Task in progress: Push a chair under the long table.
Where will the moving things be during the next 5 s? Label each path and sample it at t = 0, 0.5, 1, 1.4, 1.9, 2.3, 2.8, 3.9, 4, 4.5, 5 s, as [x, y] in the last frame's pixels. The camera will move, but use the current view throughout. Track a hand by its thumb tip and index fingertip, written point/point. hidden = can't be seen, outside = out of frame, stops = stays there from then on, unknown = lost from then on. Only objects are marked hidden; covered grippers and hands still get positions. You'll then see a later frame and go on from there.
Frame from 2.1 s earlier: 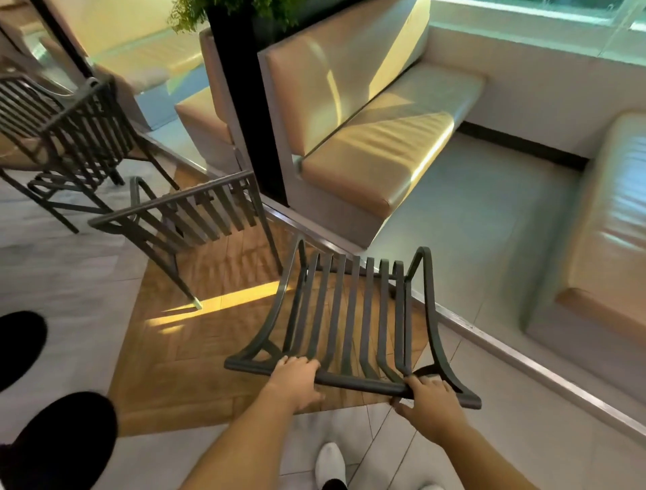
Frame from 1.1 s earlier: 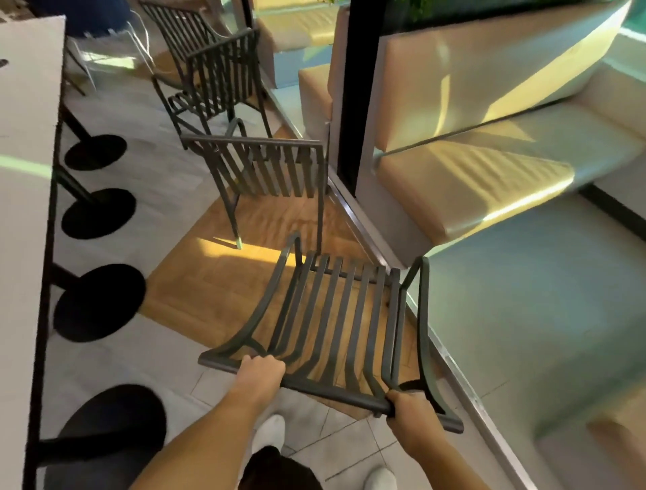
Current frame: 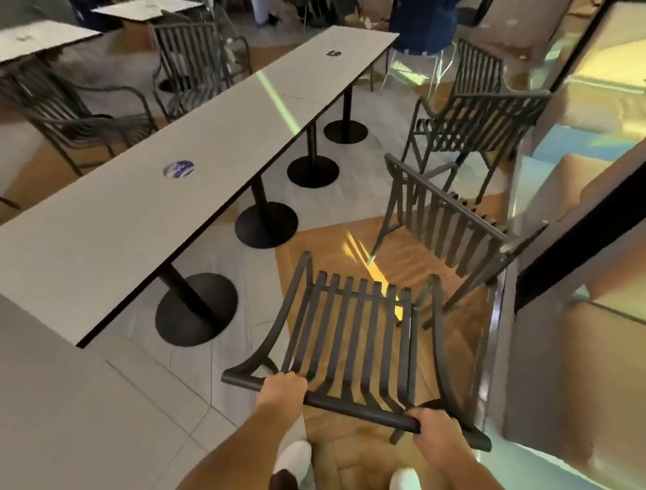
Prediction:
dark slatted armchair: [353, 343] [319, 360] [260, 355] [234, 342] [229, 319] [222, 311] [267, 226] stops
dark slatted armchair: [449, 232] [449, 232] [449, 232] [449, 232] [449, 232] [449, 232] [449, 232] [465, 207] [464, 202] [455, 204] [451, 194]
left hand: [294, 398]/[294, 393] [302, 455]/[298, 450] [265, 440]/[268, 434] [250, 404]/[253, 399] [243, 361]/[245, 363] [264, 324]/[245, 329] [292, 236]/[292, 242] [445, 180]/[438, 182] [451, 182]/[444, 179] [419, 187]/[418, 187] [418, 186]/[419, 191]
right hand: [415, 435]/[402, 419] [414, 396]/[390, 395] [355, 338]/[331, 342] [321, 305]/[301, 311] [304, 271]/[284, 283] [289, 282]/[279, 277] [320, 223]/[322, 225] [467, 217]/[472, 217] [468, 221]/[473, 223] [469, 227]/[465, 230] [480, 224]/[475, 224]

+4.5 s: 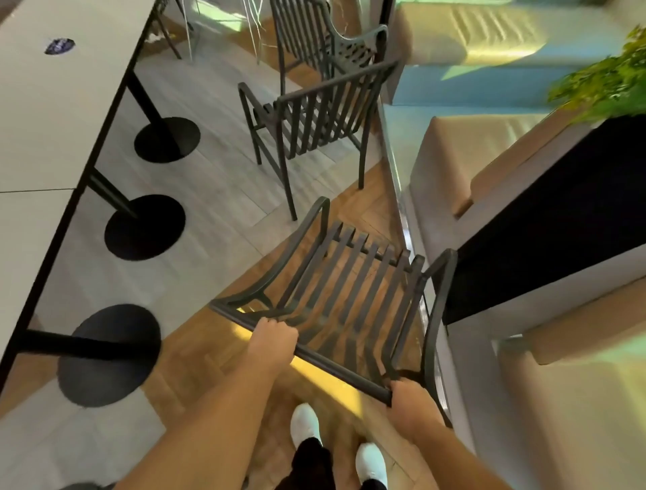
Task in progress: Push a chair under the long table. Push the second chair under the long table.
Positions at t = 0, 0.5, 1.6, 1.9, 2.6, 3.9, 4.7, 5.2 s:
dark slatted armchair: [348, 303] [338, 299] [230, 339] [204, 341] [146, 347] [130, 344] stops
dark slatted armchair: [315, 119] [315, 119] [315, 119] [315, 119] [315, 119] [315, 119] [315, 119] [305, 96]
left hand: [290, 347]/[288, 340] [287, 352]/[292, 354] [255, 409]/[259, 401] [238, 391]/[241, 386] [193, 361]/[190, 360] [198, 189]/[201, 196] [314, 70]/[312, 83] [314, 86]/[309, 87]
right hand: [389, 400]/[385, 396] [402, 388]/[393, 378] [315, 290]/[294, 303] [276, 272]/[256, 292] [210, 255]/[192, 274] [239, 154]/[246, 160] [348, 65]/[350, 68] [357, 72]/[354, 67]

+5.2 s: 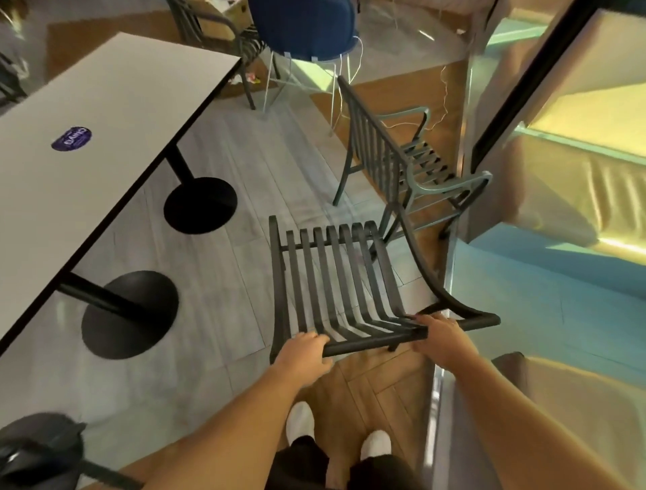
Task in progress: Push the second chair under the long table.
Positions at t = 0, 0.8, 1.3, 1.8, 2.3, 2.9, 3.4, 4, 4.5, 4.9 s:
dark slatted armchair: [338, 288] [348, 285] [329, 305] [275, 342] [230, 372] [193, 346] [168, 328] [163, 323] [151, 316] [151, 316]
left hand: [333, 357]/[330, 338] [322, 349]/[327, 333] [310, 389]/[315, 380] [279, 456]/[280, 437] [261, 478]/[261, 463] [195, 428]/[198, 417] [164, 387]/[164, 380] [169, 339]/[165, 339] [221, 273]/[222, 290] [305, 225]/[300, 238]
right hand: [412, 346]/[413, 323] [414, 339]/[406, 333] [403, 350]/[392, 350] [361, 366]/[347, 373] [311, 351]/[298, 367] [252, 316]/[239, 331] [213, 290]/[199, 303] [196, 306]/[195, 297] [259, 240]/[270, 245] [352, 205]/[362, 211]

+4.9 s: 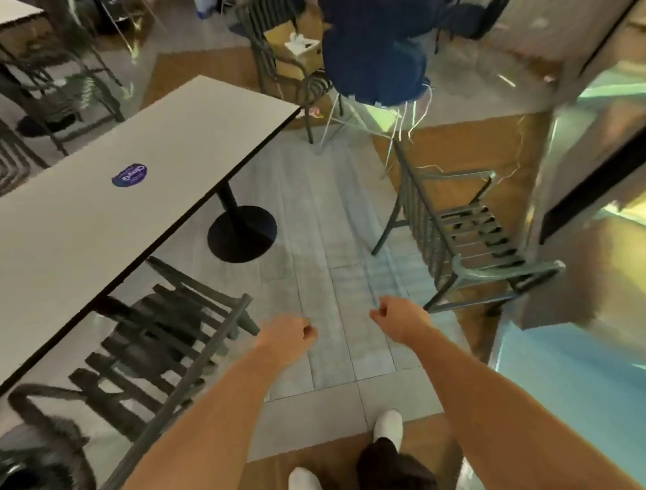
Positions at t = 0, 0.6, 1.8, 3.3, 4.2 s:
dark slatted armchair: [454, 232] [454, 232] [452, 246] [358, 242] [296, 254]
left hand: [312, 329]/[303, 344] [411, 251]/[403, 260] [409, 182]/[417, 184] [382, 244]/[377, 246] [337, 231]/[333, 235]
right hand: [373, 311]/[384, 318] [461, 246]/[467, 251] [431, 225]/[431, 227] [441, 227]/[433, 229] [368, 186]/[358, 194]

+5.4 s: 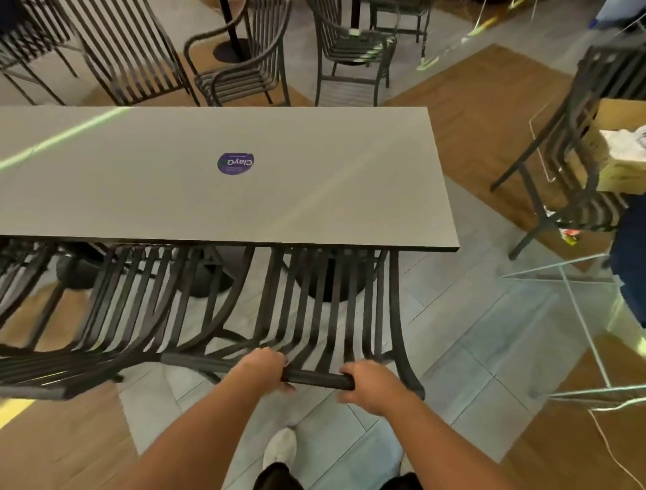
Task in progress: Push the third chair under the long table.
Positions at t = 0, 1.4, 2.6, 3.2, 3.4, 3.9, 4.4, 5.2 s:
left hand: [293, 387]/[282, 370] [478, 118]/[465, 133] [388, 31]/[384, 42] outside outside outside outside outside
right hand: [337, 394]/[341, 377] [521, 123]/[519, 128] [416, 14]/[416, 20] outside outside outside outside outside

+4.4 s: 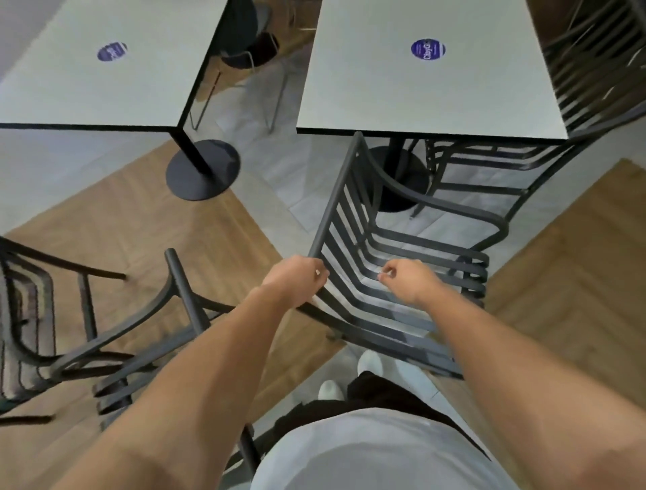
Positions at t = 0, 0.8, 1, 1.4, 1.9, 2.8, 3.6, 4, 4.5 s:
dark slatted armchair: [404, 268] [404, 268] [403, 276] [402, 281] [433, 297] [474, 331] [464, 384] [451, 436] [438, 482]
left hand: [326, 268]/[323, 274] [310, 198]/[336, 194] [316, 192]/[346, 189] [332, 201]/[353, 199] [363, 232]/[378, 238] [421, 267]/[430, 287] [429, 299]/[433, 328] [440, 337]/[440, 358] [486, 387]/[476, 403]
right hand: [380, 272]/[385, 273] [319, 221]/[340, 238] [302, 240]/[329, 250] [314, 263]/[315, 264] [372, 328]/[374, 331] [447, 395]/[447, 391] [400, 432]/[403, 427] [370, 455]/[369, 450] [369, 435]/[372, 436]

